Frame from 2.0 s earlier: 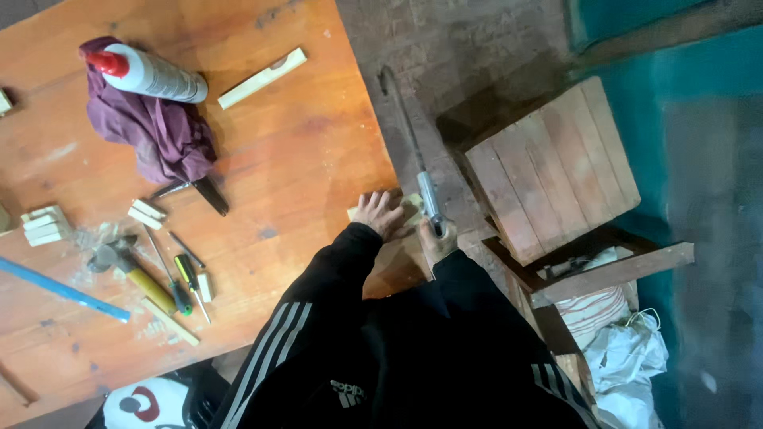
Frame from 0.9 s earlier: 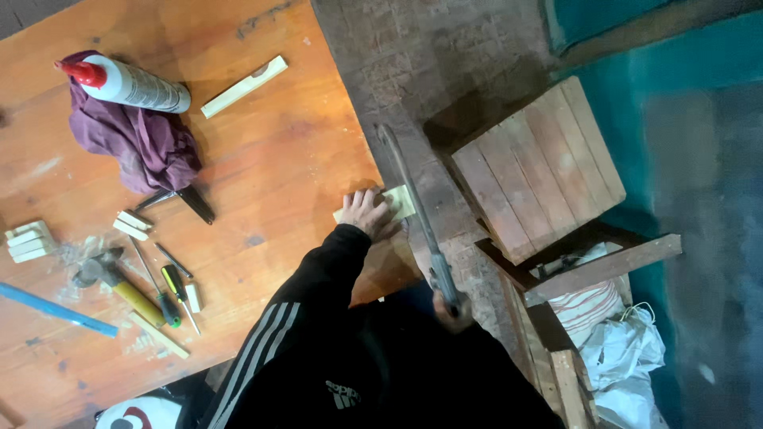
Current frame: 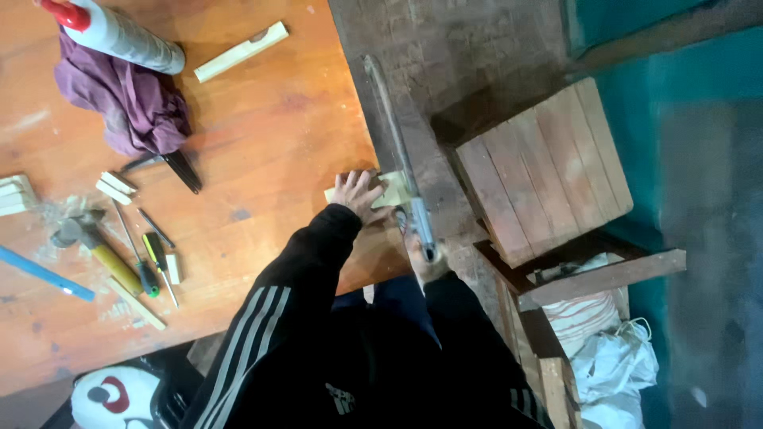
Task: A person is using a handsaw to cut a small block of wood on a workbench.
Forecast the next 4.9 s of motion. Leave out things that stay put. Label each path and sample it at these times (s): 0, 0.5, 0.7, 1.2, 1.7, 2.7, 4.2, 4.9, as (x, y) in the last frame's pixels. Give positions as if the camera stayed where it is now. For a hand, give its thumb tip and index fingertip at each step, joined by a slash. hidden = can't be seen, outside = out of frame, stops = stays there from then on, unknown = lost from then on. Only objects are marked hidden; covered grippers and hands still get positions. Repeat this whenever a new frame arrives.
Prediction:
metal hacksaw: (407, 170) (410, 176) (425, 210) (423, 216) (420, 207) (399, 139) (454, 152) (434, 235)
left hand: (390, 205)/(385, 184) (388, 206)/(384, 186) (389, 207)/(381, 187) (388, 209)/(384, 187) (391, 213)/(382, 192) (389, 208)/(377, 197) (385, 203)/(377, 183) (396, 206)/(375, 172)
right hand: (410, 236)/(423, 243) (416, 237)/(422, 246) (409, 256)/(416, 272) (421, 251)/(431, 256) (415, 246)/(416, 256) (400, 191)/(406, 198) (467, 241)/(466, 248) (443, 311)/(445, 324)

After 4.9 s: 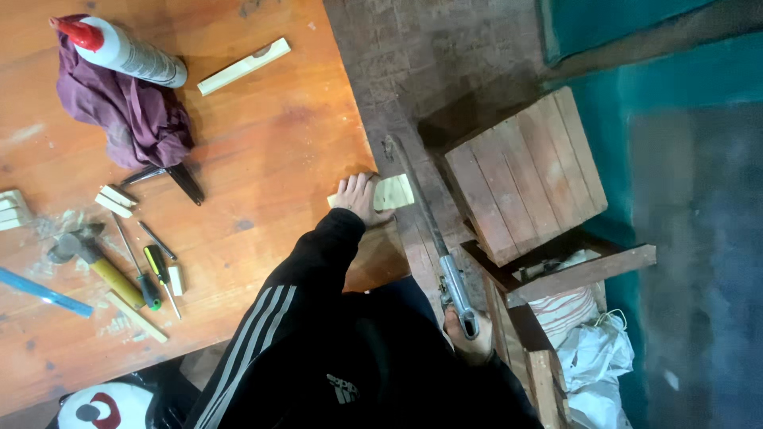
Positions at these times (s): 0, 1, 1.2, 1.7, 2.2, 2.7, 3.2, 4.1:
metal hacksaw: (435, 238) (433, 215) (405, 164) (432, 224) (397, 145) (418, 183) (404, 152) (412, 167)
wide pale wood block: (384, 194) (383, 190) (383, 192) (383, 190) (383, 190) (384, 188) (387, 200) (389, 213)
left hand: (395, 211)/(373, 178) (390, 206)/(376, 176) (385, 199)/(376, 180) (393, 206)/(373, 178) (393, 204)/(376, 175) (377, 190)/(372, 181) (377, 198)/(375, 196) (398, 233)/(378, 208)
right hand: (447, 311)/(450, 323) (436, 283)/(446, 287) (417, 217)/(419, 237) (443, 301)/(448, 296) (406, 201)/(410, 214) (428, 251)/(435, 257) (410, 205)/(413, 224) (411, 223)/(418, 241)

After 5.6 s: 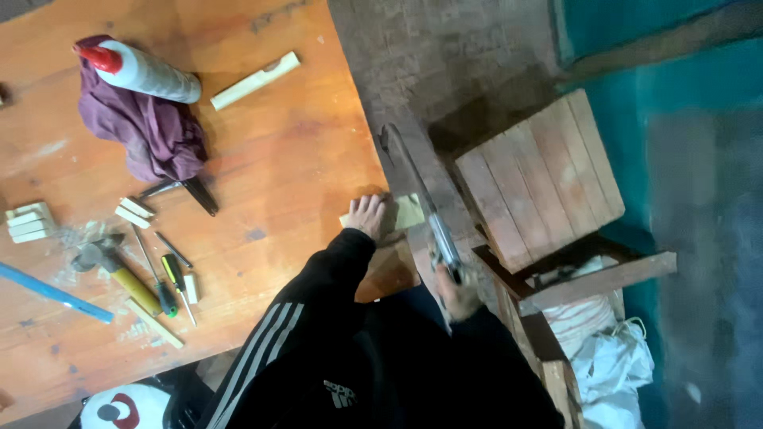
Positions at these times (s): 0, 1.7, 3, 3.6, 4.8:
metal hacksaw: (427, 205) (445, 255) (438, 209) (431, 210) (419, 201)
left hand: (381, 218)/(381, 211) (385, 211)/(383, 200) (391, 217)/(387, 208) (384, 211)/(384, 208) (398, 219)/(383, 201)
right hand: (436, 269)/(451, 269) (461, 344)/(461, 340) (452, 275)/(458, 281) (435, 268)/(456, 270) (424, 257)/(431, 270)

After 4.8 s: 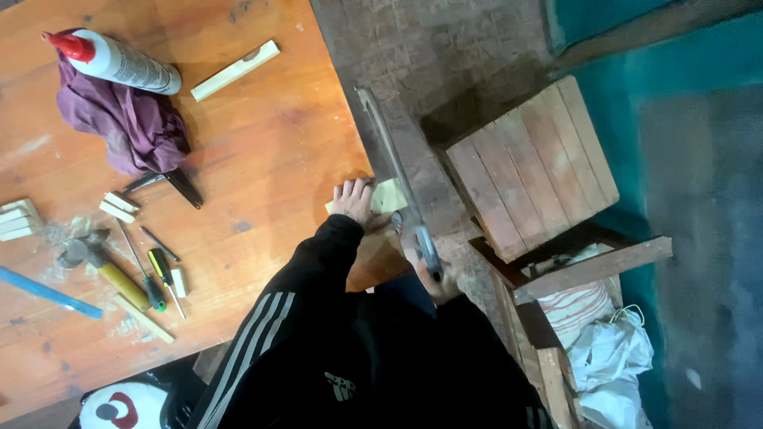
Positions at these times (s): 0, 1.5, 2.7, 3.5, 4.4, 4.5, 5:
metal hacksaw: (407, 191) (402, 188) (391, 175) (404, 185) (413, 186) (413, 185) (410, 193)
left hand: (386, 210)/(370, 193) (388, 214)/(372, 186) (359, 205)/(360, 195) (389, 213)/(373, 180) stops
right hand: (413, 246)/(420, 260) (412, 248)/(416, 261) (412, 247)/(420, 241) (410, 259)/(422, 257) (409, 271)/(416, 266) (413, 264)/(419, 267) (421, 265)/(424, 271)

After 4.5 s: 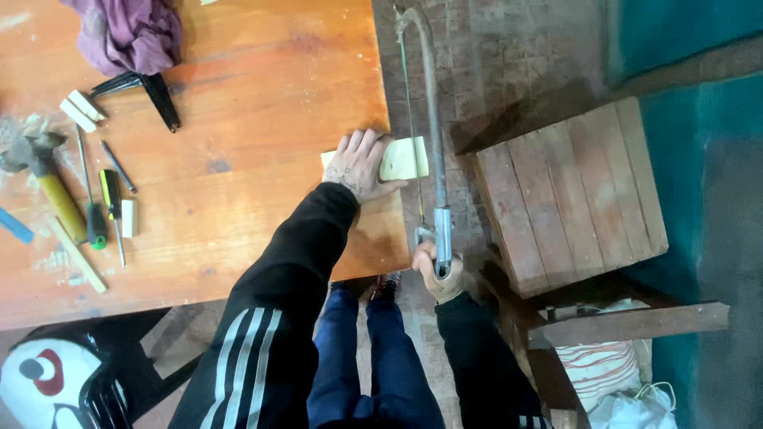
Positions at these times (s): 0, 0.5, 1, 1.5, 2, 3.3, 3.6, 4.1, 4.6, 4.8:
metal hacksaw: (435, 149) (428, 163) (430, 149) (426, 128) (429, 143) (432, 156) (426, 123) (430, 147) (435, 178) (433, 170)
right hand: (414, 251)/(422, 256) (425, 256)/(426, 266) (425, 248)/(421, 269) (423, 229)/(421, 251) (427, 239)/(423, 258) (425, 253)/(423, 263) (420, 231)/(420, 247) (422, 245)/(419, 261) (424, 251)/(424, 267) (428, 262)/(427, 271)

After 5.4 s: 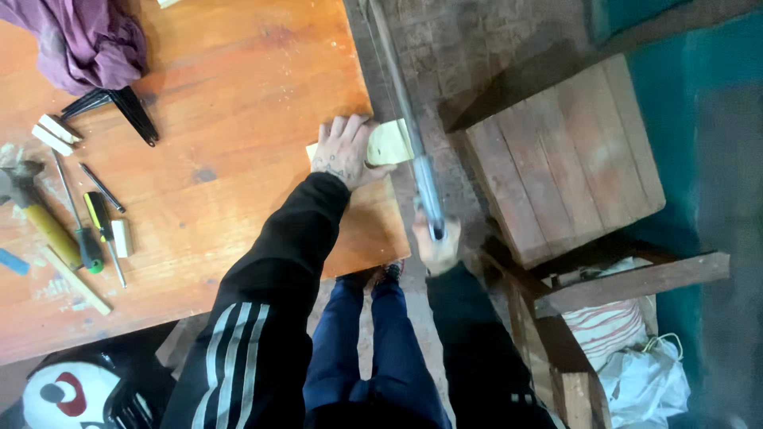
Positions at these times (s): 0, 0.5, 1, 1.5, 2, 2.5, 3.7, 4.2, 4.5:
metal hacksaw: (408, 113) (415, 134) (427, 172) (422, 133) (438, 198) (421, 154) (425, 174) (427, 180) (406, 98)
left hand: (387, 169)/(374, 128) (387, 172)/(374, 130) (388, 171)/(373, 132) (390, 185)/(381, 147) (396, 174)/(376, 130) (387, 174)/(375, 135) (387, 164)/(374, 137) (373, 147)/(371, 136) (374, 147)/(367, 144)
right hand: (419, 219)/(419, 234) (424, 237)/(427, 259) (432, 260)/(433, 270) (417, 225)/(418, 246) (446, 290)/(453, 291) (432, 251)/(440, 261) (426, 259)/(430, 265) (437, 264)/(464, 261) (417, 173)/(428, 188)

